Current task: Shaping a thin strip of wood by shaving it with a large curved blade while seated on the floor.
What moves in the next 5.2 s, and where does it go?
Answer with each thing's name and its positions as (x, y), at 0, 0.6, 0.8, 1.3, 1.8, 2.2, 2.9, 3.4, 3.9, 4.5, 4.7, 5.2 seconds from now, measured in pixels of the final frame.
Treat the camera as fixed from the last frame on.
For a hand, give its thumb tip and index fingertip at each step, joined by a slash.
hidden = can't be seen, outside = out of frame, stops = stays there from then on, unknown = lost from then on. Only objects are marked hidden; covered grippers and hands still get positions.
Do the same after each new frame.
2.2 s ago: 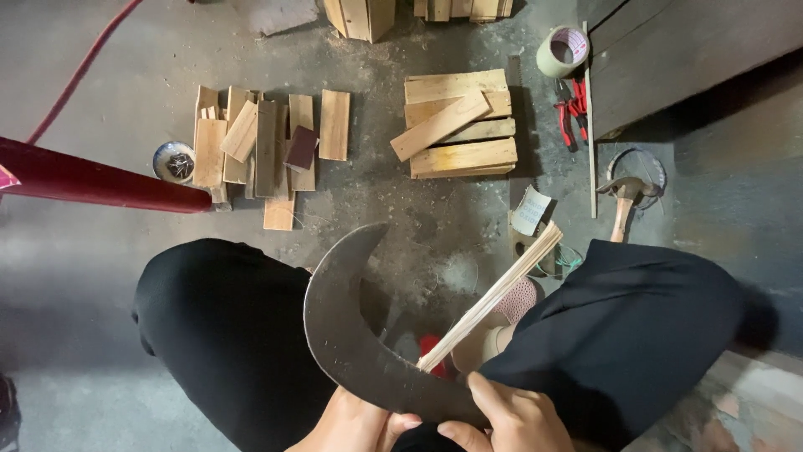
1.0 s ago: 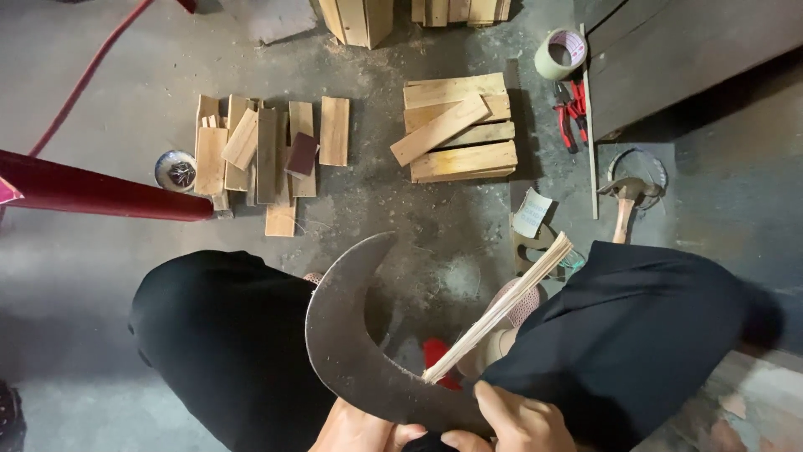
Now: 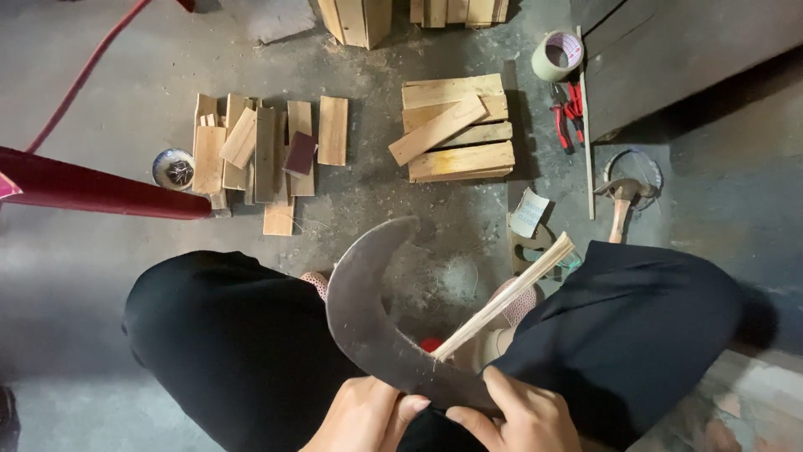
large curved blade: (370, 342) (374, 354) (375, 351) (365, 355) (361, 367) (363, 360) (353, 370) (353, 370) (364, 360) (368, 368) (364, 368) (360, 373)
thin wood strip: (484, 315) (471, 307) (466, 306) (470, 314) (473, 327) (467, 319) (468, 331) (466, 330) (464, 333) (462, 323) (463, 324) (468, 330)
left hand: (425, 400)/(426, 383) (399, 394)/(425, 389) (408, 393)/(430, 378) (423, 424)/(433, 386) (426, 431)/(428, 409) (419, 423)/(426, 400) (415, 423)/(425, 401) (411, 424)/(421, 405) (412, 411)/(414, 405) (420, 433)/(423, 397) (418, 427)/(419, 400) (421, 436)/(424, 401)
right hand: (459, 405)/(489, 388) (462, 426)/(472, 387) (458, 419)/(469, 387) (452, 423)/(463, 393) (450, 430)/(452, 405) (447, 428)/(461, 391) (443, 432)/(463, 400) (439, 430)/(465, 400) (441, 420)/(470, 393) (451, 434)/(458, 402) (448, 436)/(454, 401) (455, 439)/(457, 407)

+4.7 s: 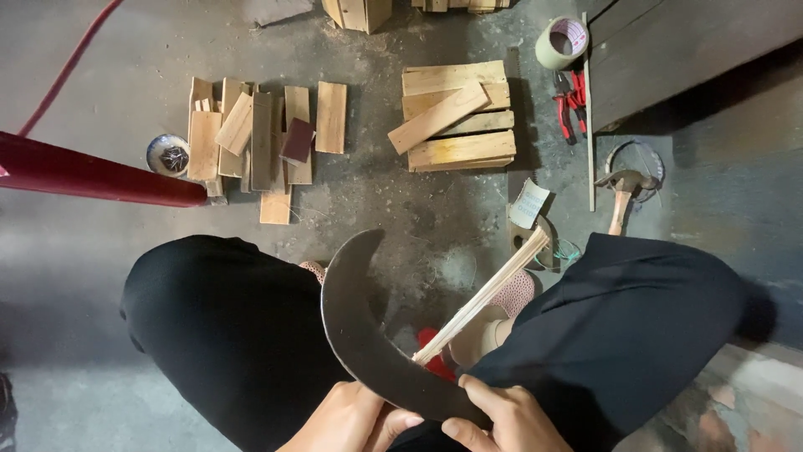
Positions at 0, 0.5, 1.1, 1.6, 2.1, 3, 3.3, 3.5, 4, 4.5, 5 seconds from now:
large curved blade: (365, 354) (361, 358) (355, 357) (354, 360) (366, 348) (363, 343) (364, 339) (386, 326) (538, 239) (468, 285) (369, 333)
thin wood strip: (467, 311) (472, 317) (470, 318) (473, 324) (472, 320) (463, 307) (459, 310) (460, 308) (462, 325) (451, 299) (454, 293)
left hand: (419, 413)/(421, 387) (423, 422)/(425, 388) (418, 416)/(414, 393) (418, 414)/(417, 387) (413, 398)/(425, 393) (407, 396)/(427, 386) (404, 410)/(417, 396) (403, 392)/(416, 362) (399, 391)/(420, 384) (406, 356)/(432, 357) (410, 365)/(435, 354)
right hand: (449, 422)/(455, 388) (455, 425)/(457, 394) (443, 421)/(461, 389) (443, 419)/(466, 387) (440, 405)/(466, 390) (443, 410)/(467, 378) (441, 403)/(466, 377) (455, 394)/(475, 364) (541, 335)/(558, 324) (517, 375)/(513, 358) (447, 401)/(462, 378)

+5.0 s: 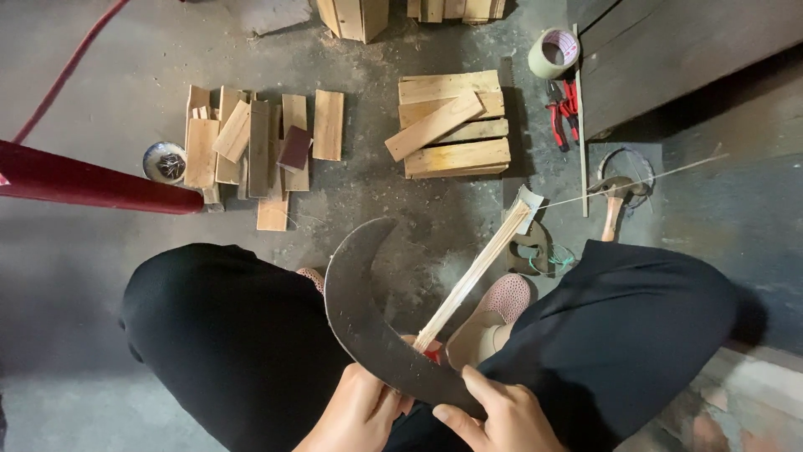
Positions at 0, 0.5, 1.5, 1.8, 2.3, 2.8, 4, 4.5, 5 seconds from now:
large curved blade: (368, 342) (370, 344) (378, 347) (371, 355) (373, 358) (369, 362) (365, 379) (365, 380) (371, 370)
thin wood strip: (452, 301) (459, 305) (479, 309) (487, 317) (492, 320) (490, 323) (490, 332) (498, 341) (494, 333)
left hand: (410, 374)/(434, 362) (413, 375)/(434, 375) (436, 419)/(444, 378) (436, 423)/(443, 382) (437, 427)/(444, 393) (432, 428)/(441, 394) (435, 435)/(438, 405) (434, 436)/(438, 408) (438, 429)/(439, 400)
right hand: (446, 409)/(460, 386) (445, 406)/(465, 391) (458, 416)/(469, 402) (460, 424)/(472, 406) (460, 427)/(470, 404) (464, 435)/(466, 400) (456, 448)/(465, 407) (455, 444)/(462, 408) (453, 427)/(475, 404)

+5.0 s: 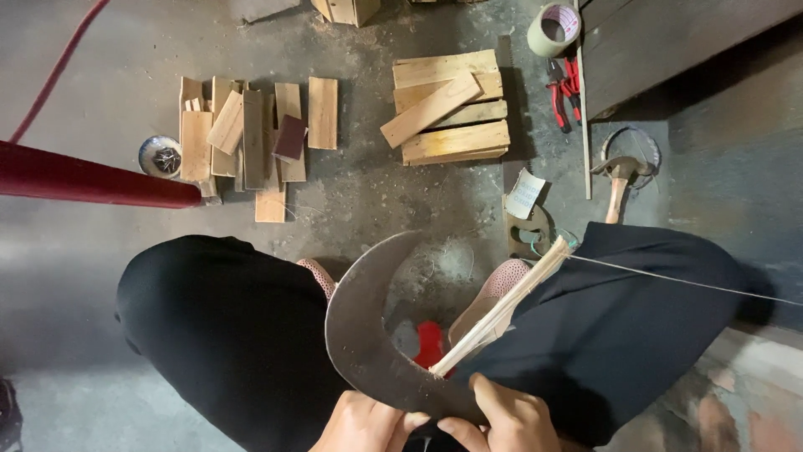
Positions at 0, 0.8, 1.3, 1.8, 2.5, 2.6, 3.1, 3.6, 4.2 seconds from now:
large curved blade: (368, 360) (567, 295) (372, 313) (383, 293) (360, 317) (357, 316) (402, 298) (365, 310) (334, 342)
thin wood strip: (487, 321) (428, 285) (429, 280) (430, 281) (426, 283) (426, 285) (429, 283) (413, 282) (435, 306)
left hand: (431, 417)/(433, 388) (397, 343)/(415, 336) (392, 345)/(413, 335) (376, 358)/(390, 357) (377, 371)/(390, 372) (378, 375)/(391, 358) (379, 359)/(391, 344) (391, 392)/(398, 363) (390, 349)/(411, 305)
right hand: (450, 415)/(472, 391) (564, 356)/(558, 377) (423, 379)/(434, 350) (428, 363)/(450, 336) (417, 382)/(433, 345) (418, 377)/(438, 333) (463, 374)/(467, 350) (416, 374)/(436, 345) (428, 355)/(431, 353)

